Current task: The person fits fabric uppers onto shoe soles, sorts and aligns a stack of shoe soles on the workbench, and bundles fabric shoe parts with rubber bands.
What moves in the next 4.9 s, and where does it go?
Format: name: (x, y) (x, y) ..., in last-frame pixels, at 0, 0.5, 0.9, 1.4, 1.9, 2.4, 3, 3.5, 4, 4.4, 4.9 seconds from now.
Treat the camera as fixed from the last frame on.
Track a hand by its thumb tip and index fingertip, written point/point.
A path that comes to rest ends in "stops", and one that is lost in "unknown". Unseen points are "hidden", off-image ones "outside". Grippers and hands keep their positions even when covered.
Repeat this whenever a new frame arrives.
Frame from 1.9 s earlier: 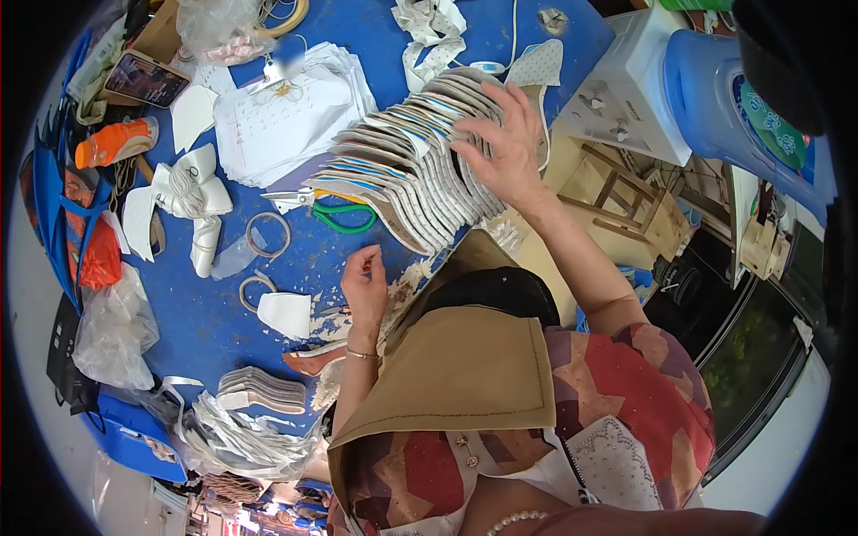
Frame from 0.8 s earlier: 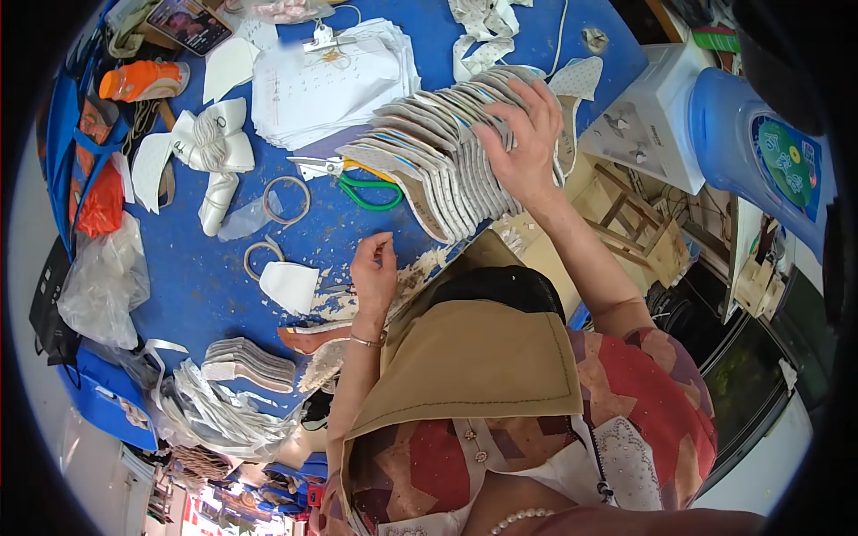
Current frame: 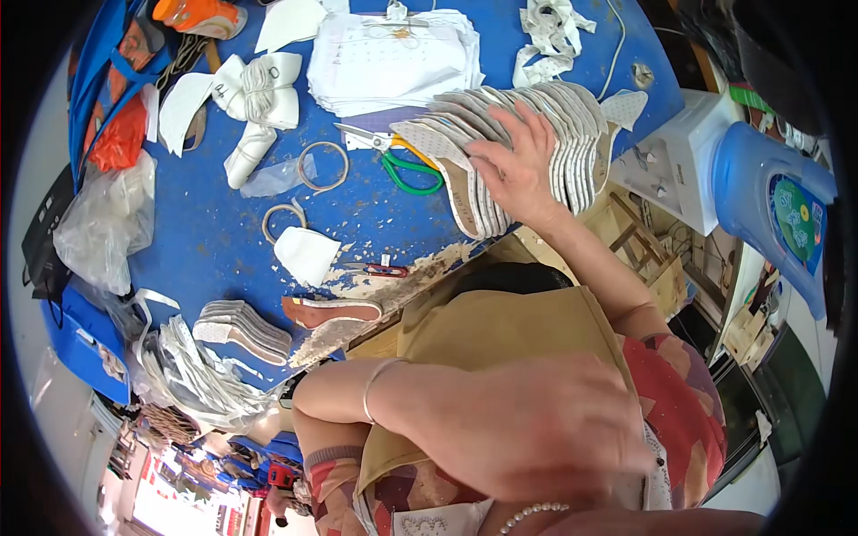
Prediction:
small rolled white fabric bundle: (248, 155) (248, 155) (246, 153) (253, 158) (253, 164) (251, 163) (248, 162) (246, 161) (234, 177) (311, 212) (325, 257)
left hand: (598, 463)/(628, 443) (332, 330)/(354, 324) (234, 188)/(215, 178) (251, 192)/(237, 185) (251, 193)/(239, 192) (252, 191)/(242, 191) (254, 182)/(246, 181) (255, 177)/(246, 181) (246, 204)/(240, 197) (301, 253)/(292, 230) (311, 303)/(315, 279)
right hand: (485, 154)/(479, 143) (434, 183)/(425, 174) (356, 242)/(347, 235) (325, 236)/(316, 231) (328, 230)/(321, 225) (344, 253)/(337, 249) (484, 68)/(496, 75) (481, 70)/(486, 76) (369, 136)/(368, 135) (357, 242)/(350, 227) (379, 258)/(371, 228)

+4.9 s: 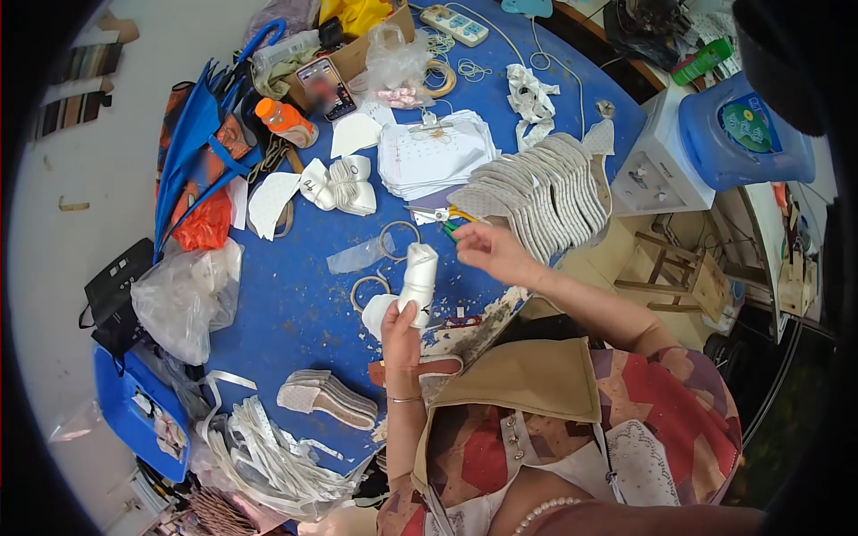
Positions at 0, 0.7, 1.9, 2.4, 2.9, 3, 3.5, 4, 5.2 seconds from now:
small rolled white fabric bundle: (418, 284) (392, 261) (393, 261) (393, 260) (384, 260) (392, 267) (348, 323) (375, 315) (325, 302)
clear plastic bag of pink items: (397, 70) (386, 58) (391, 66) (383, 46) hidden hidden hidden hidden hidden
left hand: (414, 307)/(414, 292) (398, 267)/(384, 260) (393, 271)/(384, 263) (391, 269)/(380, 260) (384, 286)/(375, 277) (385, 295)/(375, 285) (329, 347)/(341, 325) (362, 338)/(367, 326) (352, 186)/(330, 182)
right hand: (464, 255)/(455, 236) (389, 71)/(392, 68) (390, 45)/(401, 34) (376, 39)/(374, 37) (392, 178)/(388, 176) (406, 244)/(404, 242) (425, 322)/(425, 320) (413, 332)/(408, 326) (415, 231)/(410, 228)

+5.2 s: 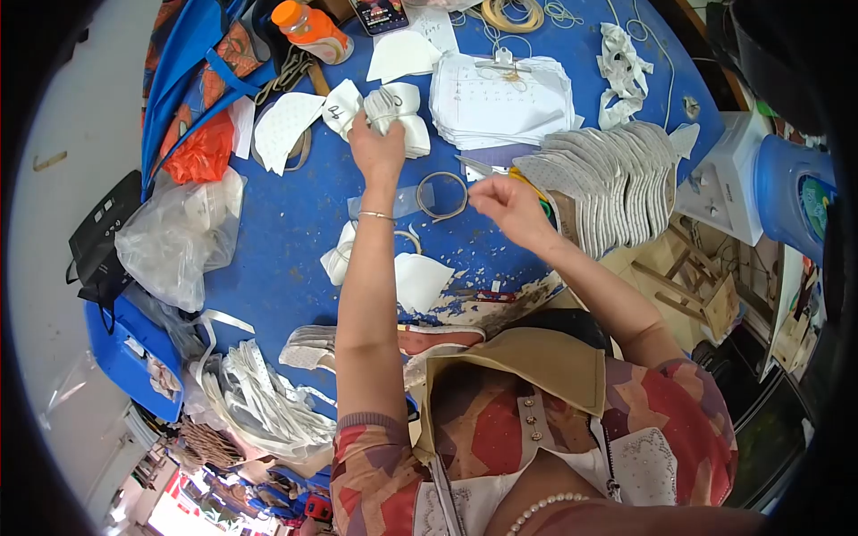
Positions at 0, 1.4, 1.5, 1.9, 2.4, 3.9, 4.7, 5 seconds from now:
thick banded bundle of fabric uppers: (395, 117) (410, 293) (412, 298) (420, 294) (422, 292) (438, 258) (415, 186) (410, 170)
white dotted fabric upper: hidden hidden hidden hidden hidden hidden (449, 298) (499, 234)
left hand: (399, 127)/(369, 116) (383, 370)/(376, 300) (391, 379)/(375, 305) (414, 372)/(382, 305) (423, 362)/(386, 306) (441, 302)/(415, 273) (396, 212)/(379, 197) (397, 199)/(387, 184)
right hand: (478, 205)/(472, 200) (435, 374)/(414, 373) (432, 379)/(413, 372) (436, 371)/(424, 363) (444, 367)/(427, 362) (456, 309)/(448, 301) (484, 272)/(478, 270) (521, 237)/(518, 241)

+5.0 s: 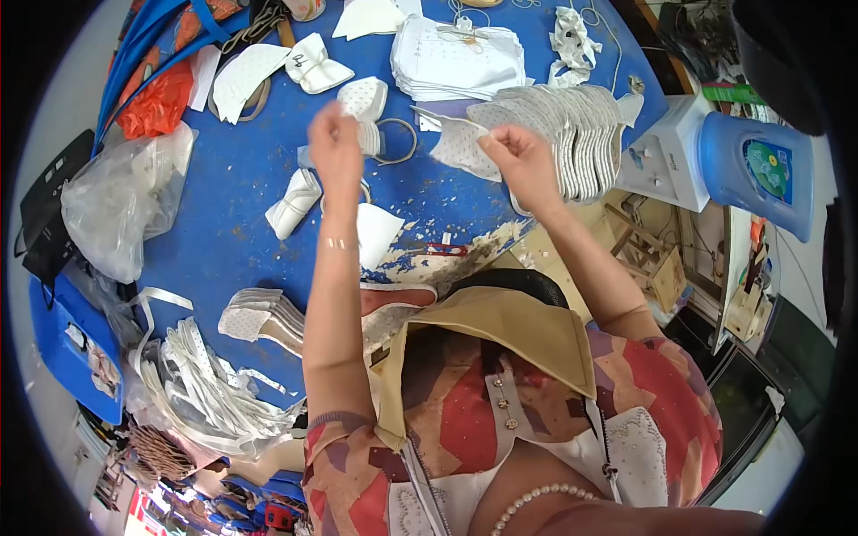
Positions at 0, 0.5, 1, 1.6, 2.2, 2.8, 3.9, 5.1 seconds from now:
white dotted fabric upper: (463, 145) (418, 248) (415, 275) (411, 277) (442, 297) (412, 309) (409, 309) (416, 316)
left hand: (359, 121)/(348, 111) (403, 244)/(420, 229) (395, 270)/(403, 255) (383, 272)/(397, 249) (432, 298)/(439, 277) (396, 307)/(398, 279) (407, 313)/(405, 282) (394, 305)/(406, 285)
right hand: (484, 147)/(482, 151) (442, 236)/(443, 217) (436, 256)/(433, 253) (443, 262)/(436, 256) (456, 278)/(452, 279) (441, 287)/(435, 283) (408, 307)/(409, 312) (418, 303)/(417, 306)

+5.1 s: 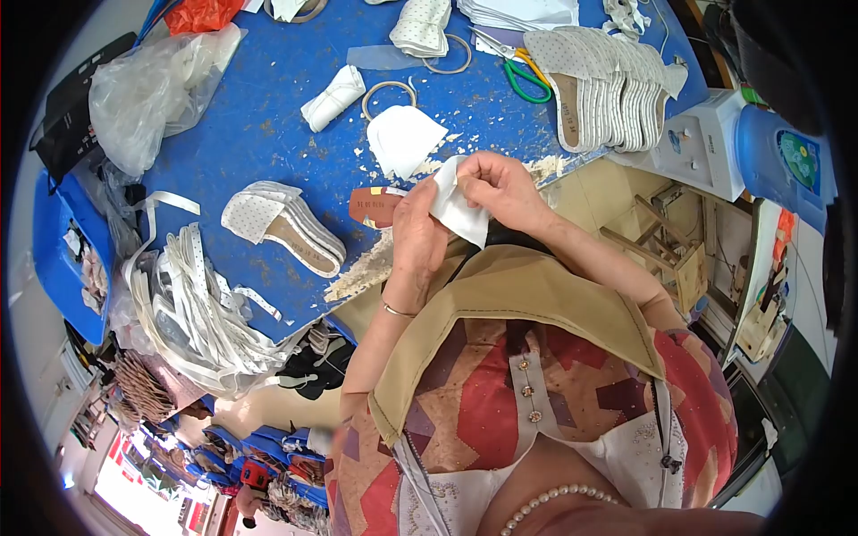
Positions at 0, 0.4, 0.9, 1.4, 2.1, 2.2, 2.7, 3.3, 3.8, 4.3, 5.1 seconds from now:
white dotted fabric upper: (459, 204) (453, 183) (445, 133) (343, 133) (354, 129) (347, 140) (296, 221) (299, 176) (316, 167) (326, 159) (325, 171)
white dotted fabric upper: (468, 198) (462, 181) (453, 143) (501, 26) (424, 18) stops
red-brown shoe sole with white edging: (378, 208) (378, 208) (378, 208) (378, 208) (378, 208) (378, 208) (385, 204) (358, 220) (361, 218) (365, 207) (365, 205)
left hand: (434, 185)/(450, 171) (440, 177)/(449, 159) (433, 150)/(431, 131) (316, 146)/(327, 132) (314, 144)/(337, 118) (310, 153)/(336, 128) (271, 239)/(283, 206) (270, 220)/(277, 157) (285, 218)/(277, 152) (289, 217)/(296, 161) (289, 217)/(316, 166)
right hand: (464, 185)/(463, 187) (465, 173)/(468, 178) (457, 139)/(470, 152) (508, 9)/(510, 22) (361, 119)/(367, 112) (359, 129)/(366, 119) (407, 201)/(406, 186) (409, 204)/(401, 182) (402, 214)/(395, 193) (400, 200)/(398, 184) (422, 193)/(419, 174)

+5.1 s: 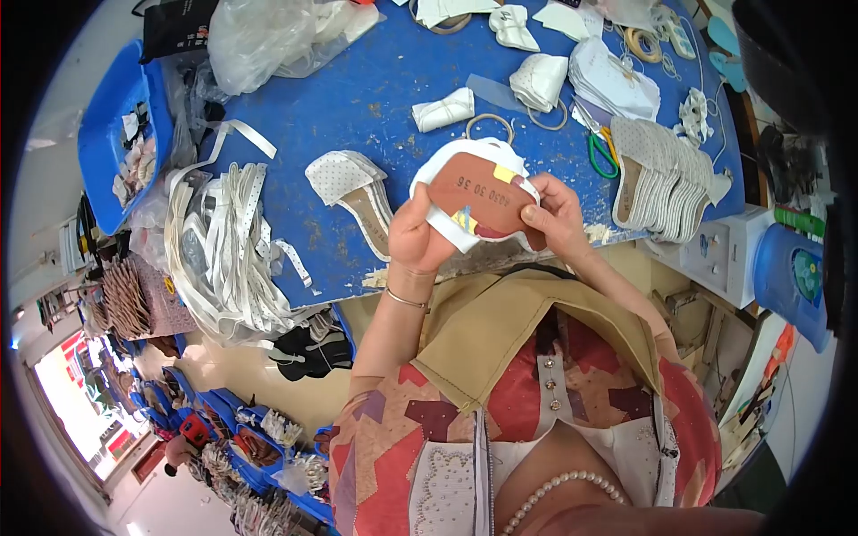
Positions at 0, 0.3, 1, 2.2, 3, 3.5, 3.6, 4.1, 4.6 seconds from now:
white dotted fabric upper: (456, 163) (458, 163) (475, 148) (603, 159) (604, 140) (597, 141) (595, 140) (590, 138) (598, 138)
red-brown shoe sole with white edging: (491, 198) (495, 197) (506, 187) (605, 189) (611, 172) (605, 171) (605, 172) (602, 172) (609, 167)
tan sole with dotted fabric upper: (719, 190) (719, 190) (719, 190) (719, 190) (719, 190) (719, 190) (719, 190) (696, 192) (700, 185)
left hand: (411, 186)/(452, 156) (441, 204)/(467, 166) (474, 183)/(471, 161) (577, 185)/(577, 175) (594, 178)/(596, 173) (599, 181)/(592, 169) (599, 181)/(591, 169) (591, 177)/(578, 164) (608, 176)/(591, 163)
right hand: (522, 210)/(522, 197) (524, 216)/(522, 198) (528, 203)/(529, 191) (591, 228)/(596, 203) (606, 200)/(618, 181) (647, 216)/(653, 206) (673, 227)/(678, 221) (671, 213)/(675, 211) (664, 207)/(667, 201)

